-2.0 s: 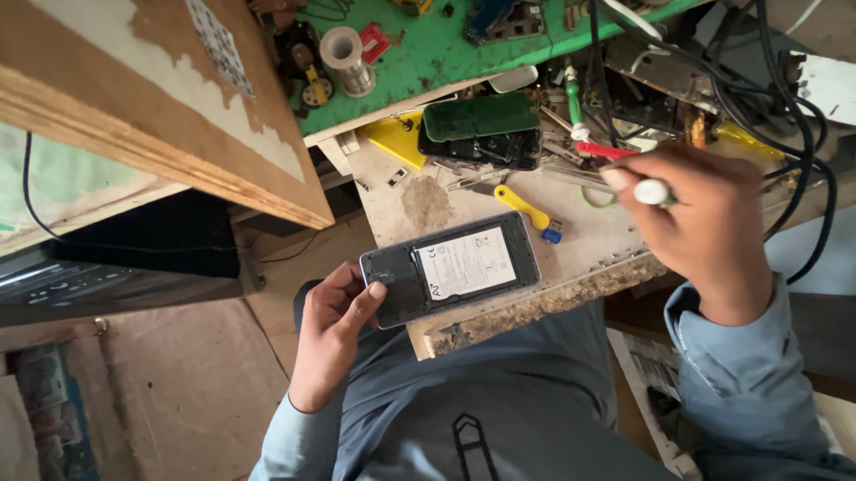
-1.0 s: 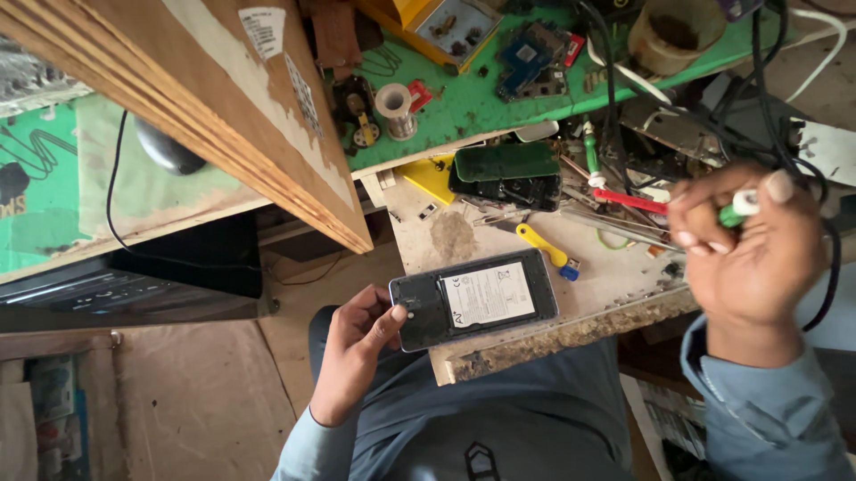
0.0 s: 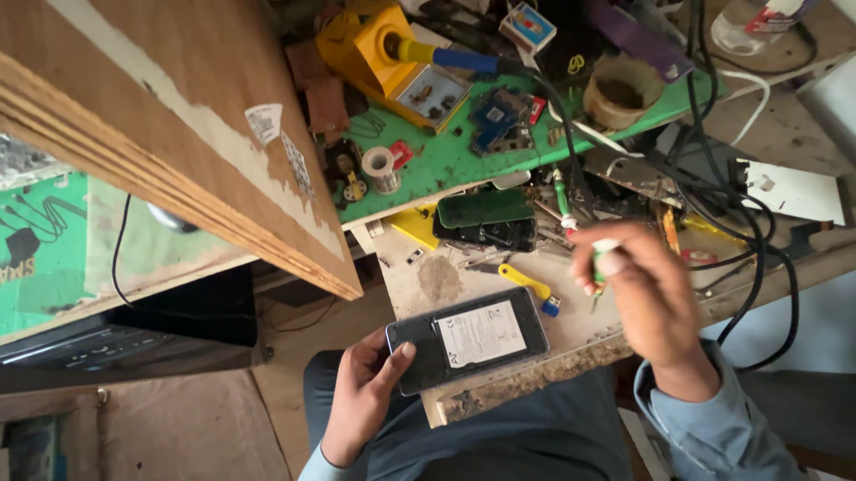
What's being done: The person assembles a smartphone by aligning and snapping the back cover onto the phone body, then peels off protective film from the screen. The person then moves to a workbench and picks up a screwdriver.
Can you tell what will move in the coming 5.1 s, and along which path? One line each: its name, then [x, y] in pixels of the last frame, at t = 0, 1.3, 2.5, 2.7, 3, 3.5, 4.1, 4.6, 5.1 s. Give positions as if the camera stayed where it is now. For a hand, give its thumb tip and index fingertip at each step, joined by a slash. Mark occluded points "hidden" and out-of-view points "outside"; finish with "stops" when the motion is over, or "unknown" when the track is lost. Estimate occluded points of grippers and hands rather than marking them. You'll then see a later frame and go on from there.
green and white screwdriver: [601, 267] [720, 137] [686, 61] hidden hidden hidden hidden hidden hidden
small round brown cup: [622, 91] [658, 105] [641, 97] hidden hidden hidden hidden [634, 99] [634, 99]
flat black phone panel: [568, 40] [568, 40] [568, 40] [568, 40] [564, 16] [557, 4] outside outside outside
right hand: [602, 258]/[580, 239] [646, 137]/[694, 127] [615, 81]/[668, 36] [551, 71]/[605, 26] [525, 76]/[596, 48] [514, 50]/outside [515, 63]/outside [527, 55]/outside outside

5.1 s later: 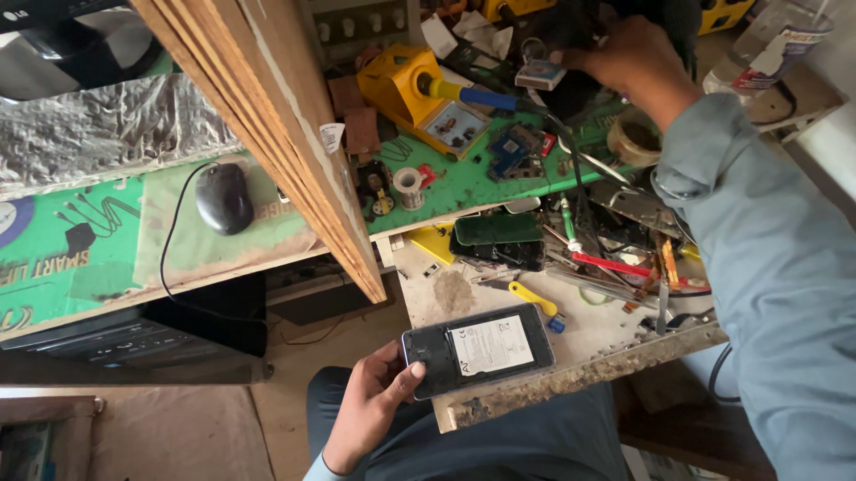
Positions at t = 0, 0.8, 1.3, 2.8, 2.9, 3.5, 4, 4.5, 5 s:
green and white screwdriver: hidden hidden hidden hidden hidden [571, 297] [588, 316] stops
flat black phone panel: [568, 47] [572, 48] [575, 49] hidden [570, 72] stops
left hand: [423, 366]/[426, 365] [420, 366]/[425, 364] [422, 364]/[424, 365] [422, 366]/[425, 367] [423, 365]/[428, 363] [378, 364]/[373, 366] [647, 478]/[639, 421] [648, 473]/[619, 427] outside

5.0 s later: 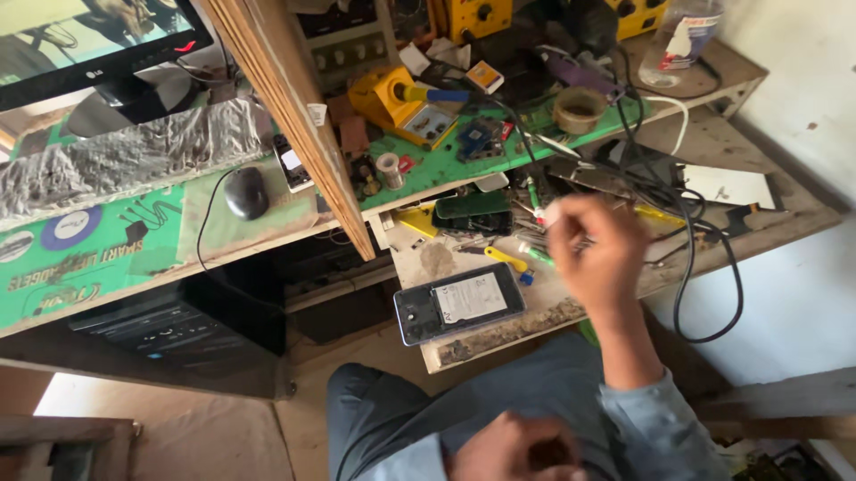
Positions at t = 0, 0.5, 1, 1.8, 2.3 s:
smartphone with exposed white battery: [459, 303] [457, 304] [459, 308] [461, 285] [463, 297]
left hand: [571, 464]/[559, 442] [422, 347]/[408, 319] [444, 320]/[402, 286] [460, 284]/[410, 266] [460, 281]/[410, 268]
right hand: [560, 210]/[560, 212] [494, 289]/[500, 263] [490, 293]/[495, 262] [474, 273]/[474, 218] [513, 216]/[522, 206]

